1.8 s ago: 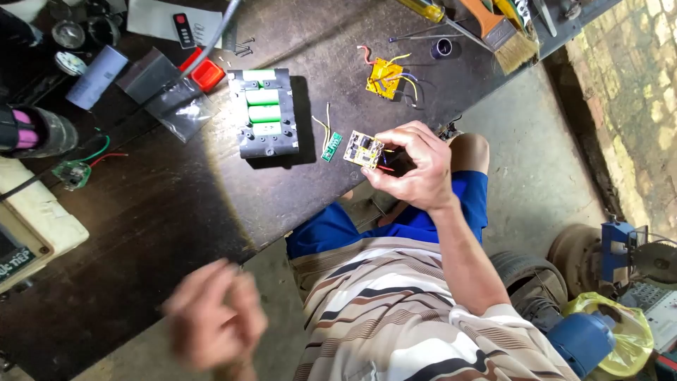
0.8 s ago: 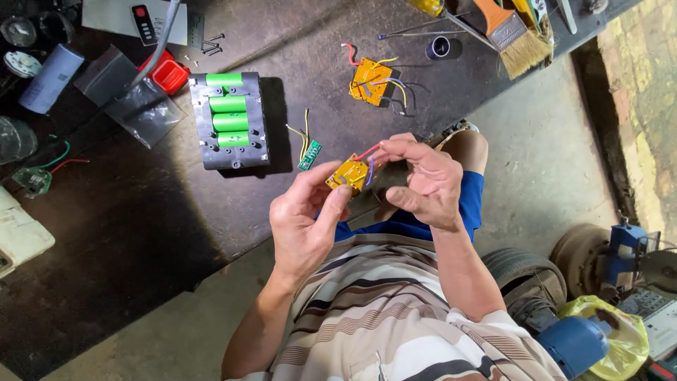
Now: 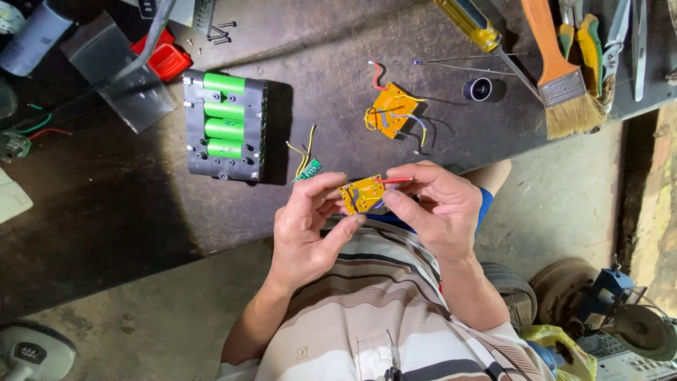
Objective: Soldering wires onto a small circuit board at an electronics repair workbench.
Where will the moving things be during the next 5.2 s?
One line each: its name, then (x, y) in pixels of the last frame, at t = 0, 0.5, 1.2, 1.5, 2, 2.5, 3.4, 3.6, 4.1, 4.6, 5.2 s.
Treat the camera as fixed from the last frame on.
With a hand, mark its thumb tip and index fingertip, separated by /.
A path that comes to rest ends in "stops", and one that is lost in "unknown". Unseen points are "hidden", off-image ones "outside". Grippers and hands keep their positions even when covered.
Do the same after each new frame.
orange circuit board with wires: (364, 195) (355, 183) (358, 182) (357, 181) (356, 182) (343, 195) (353, 183) (357, 183) (352, 185) (359, 189) (354, 210)
left hand: (358, 220)/(338, 173) (349, 209)/(329, 167) (350, 208)/(333, 168) (349, 206)/(331, 168) (348, 207)/(330, 170) (351, 205)/(344, 179) (366, 215)/(353, 202) (365, 213)/(354, 202) (368, 217)/(353, 203) (359, 208)/(354, 193) (348, 240)/(340, 195)
right hand: (388, 195)/(392, 176) (389, 208)/(399, 197) (384, 193)/(388, 173) (381, 198)/(387, 188) (366, 236)/(371, 232) (344, 195)/(342, 189) (355, 190)/(373, 196) (357, 191)/(372, 207) (352, 203)/(386, 203) (369, 204)/(383, 209) (385, 205)/(409, 175)

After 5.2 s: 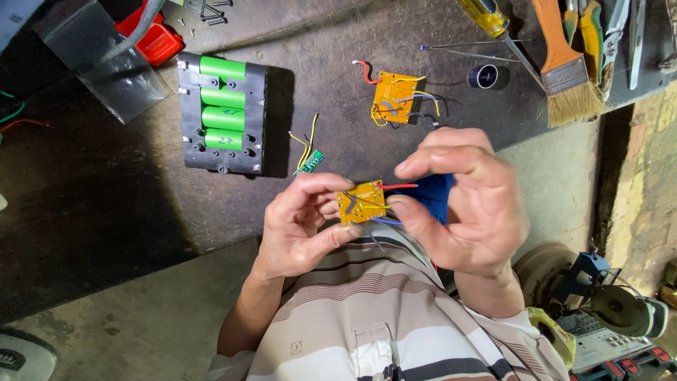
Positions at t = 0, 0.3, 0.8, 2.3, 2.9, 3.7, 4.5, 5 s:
orange circuit board with wires: (361, 202) (358, 186) (366, 181) (365, 179) (369, 182) (366, 181) (369, 175) (368, 174)
left hand: (355, 233)/(346, 187) (352, 216)/(341, 173) (358, 208)/(348, 159) (358, 206)/(347, 159) (361, 210)/(351, 163) (358, 209)/(351, 160) (346, 201)/(354, 154) (339, 192)/(354, 152)
right hand: (397, 196)/(424, 164) (425, 176)/(423, 171) (410, 187)/(405, 188) (388, 207)/(395, 204) (395, 197)/(403, 177) (382, 206)/(426, 188) (386, 197)/(432, 182) (384, 196)/(431, 179)

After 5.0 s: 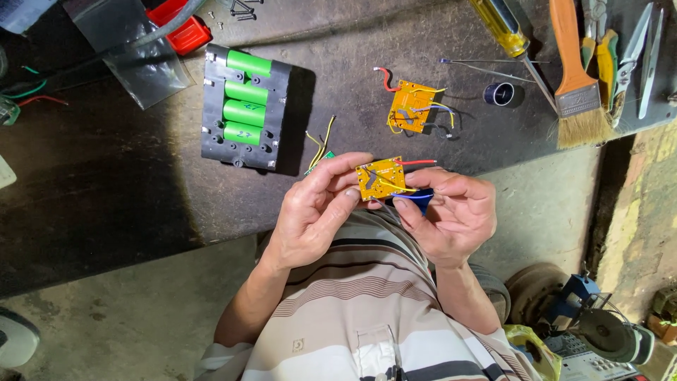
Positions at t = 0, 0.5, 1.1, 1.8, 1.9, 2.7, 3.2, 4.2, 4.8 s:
orange circuit board with wires: (381, 179) (381, 180) (381, 180) (379, 187) (378, 188) (396, 186) (396, 191) (399, 202) (402, 182)
left hand: (351, 194)/(369, 156) (352, 195)/(368, 159) (353, 193)/(369, 157) (374, 219)/(377, 166) (373, 216)/(376, 167) (368, 189)/(381, 193) (372, 195)/(377, 207) (367, 187)/(378, 197) (379, 198)/(375, 171)
right hand: (394, 201)/(442, 189) (395, 202)/(443, 193) (395, 202)/(441, 192) (392, 202)/(415, 185) (392, 200)/(406, 186) (420, 195)/(416, 198) (431, 197)/(433, 170) (394, 226)/(416, 192) (396, 201)/(425, 194)

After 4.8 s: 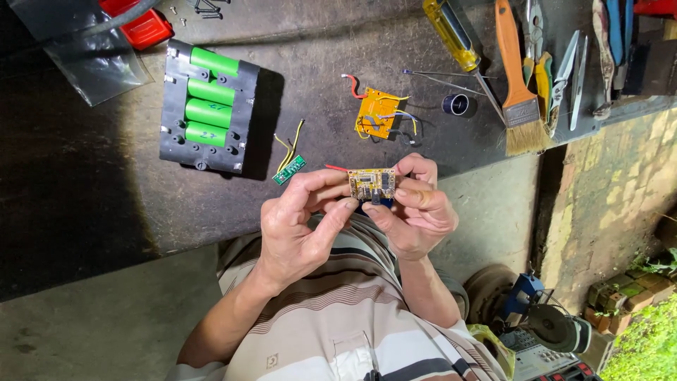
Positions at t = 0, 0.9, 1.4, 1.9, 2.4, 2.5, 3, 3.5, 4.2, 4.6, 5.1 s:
orange circuit board with wires: (372, 185) (370, 181) (370, 180) (370, 180) (370, 180) (370, 180) (368, 180) (372, 178) (406, 183) (400, 182) (397, 185)
left hand: (351, 201)/(346, 174) (344, 199)/(347, 173) (345, 200)/(347, 171) (340, 201)/(335, 185) (341, 200)/(335, 189) (342, 200)/(336, 189) (340, 198)/(337, 188) (359, 217)/(343, 198) (395, 220)/(378, 177) (382, 210)/(382, 196) (377, 208)/(376, 190)
right hand: (365, 204)/(393, 197) (364, 201)/(394, 193) (363, 200)/(393, 192) (364, 201)/(393, 190) (362, 201)/(392, 194) (361, 200)/(391, 193) (362, 200)/(390, 193) (373, 194)/(395, 174) (406, 209)/(401, 185) (406, 198)/(408, 171) (399, 199)/(403, 177)

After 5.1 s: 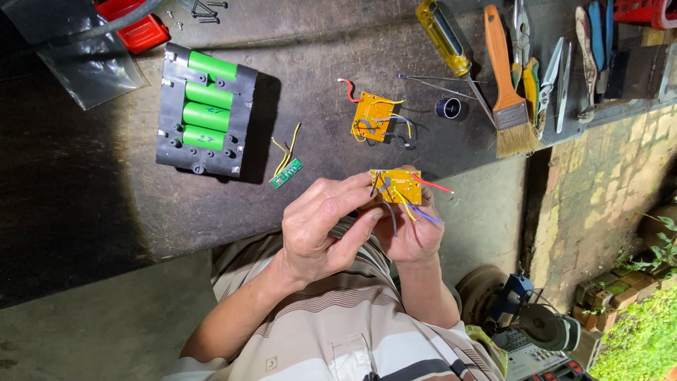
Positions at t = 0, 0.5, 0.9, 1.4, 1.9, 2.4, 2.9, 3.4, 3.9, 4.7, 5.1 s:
orange circuit board with wires: (397, 186) (367, 191) (369, 181) (368, 170) (369, 168) stops
orange circuit board with wires: (372, 116) (372, 116) (372, 116) (372, 116) (372, 116) (377, 115) (382, 123) (393, 117) (400, 107) stops
left hand: (378, 208)/(377, 191) (338, 219)/(341, 192) (356, 203)/(355, 188) (362, 192)/(360, 183) (366, 190)/(356, 187) (372, 204)/(353, 196) (395, 185)/(368, 146) (384, 139)/(366, 120) (387, 165)/(374, 137) (305, 195)/(299, 192) (303, 192)/(297, 192)
right hand: (396, 201)/(400, 179) (379, 197)/(380, 187) (386, 187)/(382, 176) (386, 179)/(385, 165) (439, 151)/(439, 147) (415, 125)/(417, 120) (416, 140)/(414, 136) (422, 144)/(423, 135) (421, 136)/(425, 129) (428, 136)/(426, 136) (422, 140)/(431, 132)

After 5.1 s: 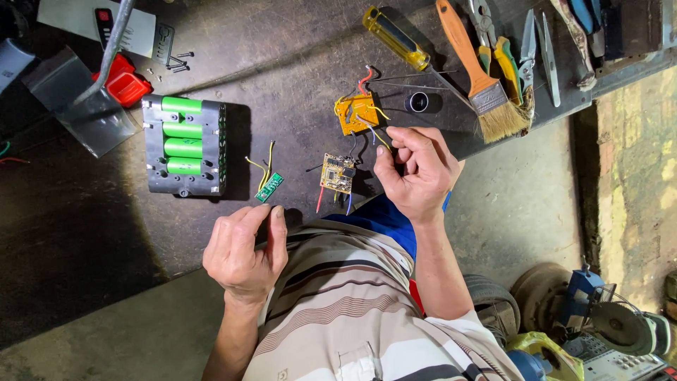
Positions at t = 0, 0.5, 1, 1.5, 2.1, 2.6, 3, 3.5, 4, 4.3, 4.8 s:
orange circuit board with wires: (337, 173) (337, 173) (337, 173) (337, 173) (337, 173) (337, 173) (337, 173) (337, 173) (348, 167) (307, 62) (310, 51)
orange circuit board with wires: (357, 113) (357, 113) (357, 114) (357, 114) (358, 116) (359, 115) (359, 115) (360, 118) (383, 116) (396, 127) (359, 183)
left hand: (276, 205)/(270, 206) (276, 205)/(270, 205) (275, 206)/(269, 206) (276, 205)/(271, 205) (278, 202)/(271, 203) (277, 201)/(270, 203) (275, 213)/(271, 212) (309, 346)/(303, 349) (354, 183)/(340, 172) (321, 83)/(298, 70) (331, 217)/(330, 201)
right hand: (386, 140)/(390, 132) (385, 151)/(399, 133) (378, 136)/(382, 132) (390, 133)/(386, 131) (380, 142)/(390, 132) (405, 137)/(400, 125) (388, 128)/(398, 116) (344, 135)/(379, 113) (377, 131)/(406, 109) (385, 135)/(406, 129) (384, 163)/(367, 178)

